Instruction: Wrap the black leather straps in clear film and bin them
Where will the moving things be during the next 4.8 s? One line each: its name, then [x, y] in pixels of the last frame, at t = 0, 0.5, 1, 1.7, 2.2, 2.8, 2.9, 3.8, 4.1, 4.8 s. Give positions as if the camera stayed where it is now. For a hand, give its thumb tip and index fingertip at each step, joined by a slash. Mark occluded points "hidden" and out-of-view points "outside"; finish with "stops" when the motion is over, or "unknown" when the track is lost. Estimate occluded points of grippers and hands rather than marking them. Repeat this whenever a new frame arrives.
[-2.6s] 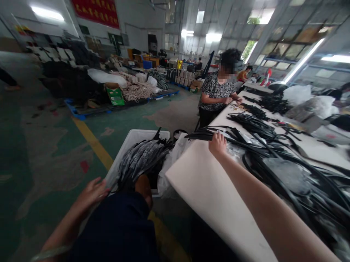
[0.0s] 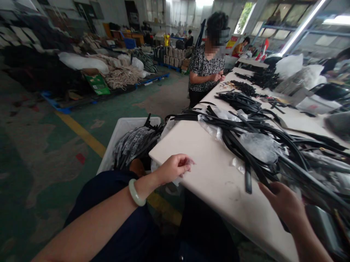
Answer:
black leather strap: [253, 163] [236, 150] [232, 146] [210, 159] [197, 161] [198, 167] [193, 170] [222, 168] [216, 165] [222, 169]
clear plastic film sleeve: [176, 182] [172, 180] [170, 179] [165, 195] [164, 190] [168, 189] [168, 190] [203, 174] [186, 171] [223, 169]
left hand: [194, 168]/[195, 164] [184, 174]/[179, 173] [182, 171]/[180, 171] [185, 179]/[185, 184] [182, 175]/[180, 179] [182, 177]/[181, 181] [182, 177]/[181, 180] [162, 197]/[163, 197] [177, 176]/[167, 188] [165, 158]/[164, 164]
right hand: [258, 185]/[266, 192] [217, 166]/[218, 161] [204, 159]/[207, 155] [186, 172]/[182, 165] [201, 159]/[196, 157] [190, 170]/[187, 166] [199, 162]/[193, 158] unknown

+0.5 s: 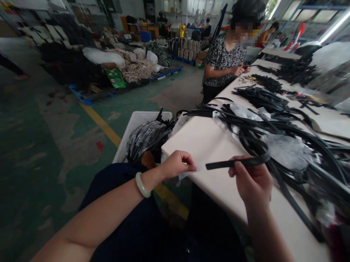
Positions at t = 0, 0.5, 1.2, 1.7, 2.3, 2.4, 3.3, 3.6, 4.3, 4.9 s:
black leather strap: [261, 151] [258, 147] [226, 158] [212, 159] [212, 166] [207, 168] [240, 169] [233, 166] [239, 171] [218, 171]
clear plastic film sleeve: [185, 175] [183, 174] [177, 189] [176, 184] [180, 184] [180, 185] [218, 173] [199, 169] [240, 171] [230, 170]
left hand: [199, 171]/[193, 169] [197, 168]/[194, 167] [199, 176]/[198, 181] [196, 172]/[194, 176] [196, 173]/[194, 177] [195, 174]/[194, 177] [174, 191]/[176, 191] [190, 172]/[179, 183] [178, 152]/[177, 158] [174, 148]/[171, 155]
right hand: [237, 167]/[239, 162] [223, 158]/[226, 154] [201, 170]/[196, 162] [217, 158]/[211, 155] [204, 167]/[201, 163] [215, 160]/[209, 155] unknown

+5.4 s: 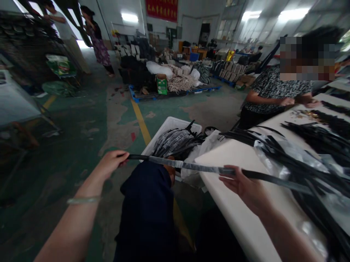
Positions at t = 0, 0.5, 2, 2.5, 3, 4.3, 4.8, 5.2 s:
black leather strap: [202, 168] [178, 132] hidden hidden hidden hidden hidden hidden
clear plastic film sleeve: [191, 167] [175, 135] hidden hidden hidden hidden hidden hidden
black leather strap: hidden hidden outside outside hidden [317, 190] [324, 195] [303, 187]
clear plastic film sleeve: hidden hidden [217, 229] [228, 204] [225, 198] [222, 205] [218, 208] [218, 209]
right hand: [237, 167]/[228, 167] [219, 138]/[222, 135] [269, 222]/[266, 221] outside unknown

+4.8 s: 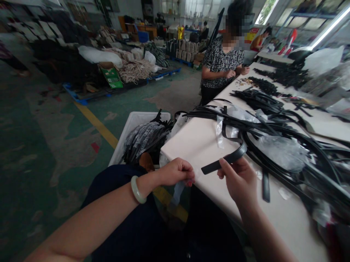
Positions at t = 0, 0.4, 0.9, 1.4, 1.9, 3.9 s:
black leather strap: [242, 146] [230, 146] [217, 147] [225, 152] [226, 166] [222, 180]
clear plastic film sleeve: [178, 191] [179, 192] [180, 192] [177, 197] [172, 198] [203, 179]
left hand: [198, 177]/[194, 183] [198, 184]/[195, 188] [197, 186]/[195, 187] [198, 185]/[194, 188] [198, 188]/[191, 191] [195, 181]/[186, 190]
right hand: [221, 161]/[224, 162] [215, 162]/[219, 165] [205, 170]/[200, 170] [211, 167]/[202, 164] [207, 174]/[201, 165] [226, 188]/[222, 177]

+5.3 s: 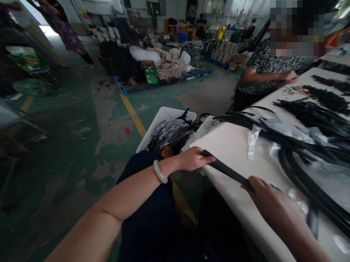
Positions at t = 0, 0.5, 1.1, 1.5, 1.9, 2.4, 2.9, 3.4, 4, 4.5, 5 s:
black leather strap: [252, 188] [182, 145] [176, 136] hidden hidden hidden hidden hidden hidden hidden hidden
clear plastic film sleeve: [276, 189] [177, 145] [175, 135] hidden hidden hidden hidden hidden hidden hidden hidden
black leather strap: hidden hidden [311, 154] [311, 154] [311, 154] [311, 154] [311, 154] [306, 157] [286, 169] [278, 169] [282, 170]
clear plastic film sleeve: [253, 143] [253, 143] [254, 142] [235, 161] [215, 187] [241, 180] [225, 191] [212, 194] [208, 188] [212, 184] [205, 187]
left hand: [217, 163]/[208, 167] [115, 157]/[115, 164] [170, 142]/[169, 141] [248, 178]/[239, 163] [235, 156]/[232, 151] [248, 186]/[244, 185] [231, 205]/[224, 199] [261, 185]/[248, 185] [246, 183]/[237, 182] [238, 180]/[232, 177] [241, 181]/[234, 178]
right hand: [241, 189]/[249, 192] [221, 134]/[214, 137] [231, 164]/[248, 155] [252, 228]/[244, 213] [215, 258]/[209, 256] [281, 173]/[260, 171] [316, 189]/[291, 199] [313, 202]/[315, 206] [248, 227]/[247, 226] [263, 181]/[266, 182] [263, 183]/[267, 184]

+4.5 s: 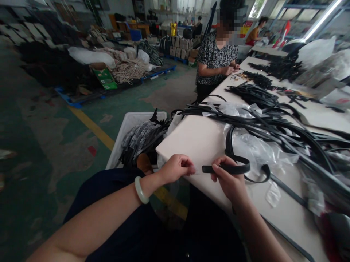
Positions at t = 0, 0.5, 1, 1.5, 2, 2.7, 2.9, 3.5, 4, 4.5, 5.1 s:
black leather strap: [230, 149] [232, 149] [229, 152] [223, 151] [169, 182] [201, 200] [205, 193] [199, 194] [197, 191] [203, 194] [207, 186]
clear plastic film sleeve: [183, 182] [178, 188] [182, 188] [167, 189] [135, 208] [179, 203] [169, 189] [167, 204] [155, 195] [168, 202] [170, 190]
left hand: [197, 172]/[193, 171] [199, 173]/[195, 171] [201, 181]/[196, 181] [172, 176]/[171, 172] [158, 163]/[154, 163] [189, 197]/[190, 194] [188, 187]/[187, 185] [185, 197]/[184, 194] [178, 191]/[175, 190] [185, 198]/[184, 197] [191, 189]/[188, 188]
right hand: [214, 167]/[217, 167] [214, 169]/[218, 168] [199, 181]/[200, 172] [254, 149]/[253, 139] [264, 148]/[261, 146] [205, 206]/[207, 211] [207, 199]/[211, 206] [195, 204]/[197, 201] [199, 199]/[206, 207] [199, 202]/[205, 205] [205, 193]/[213, 199]

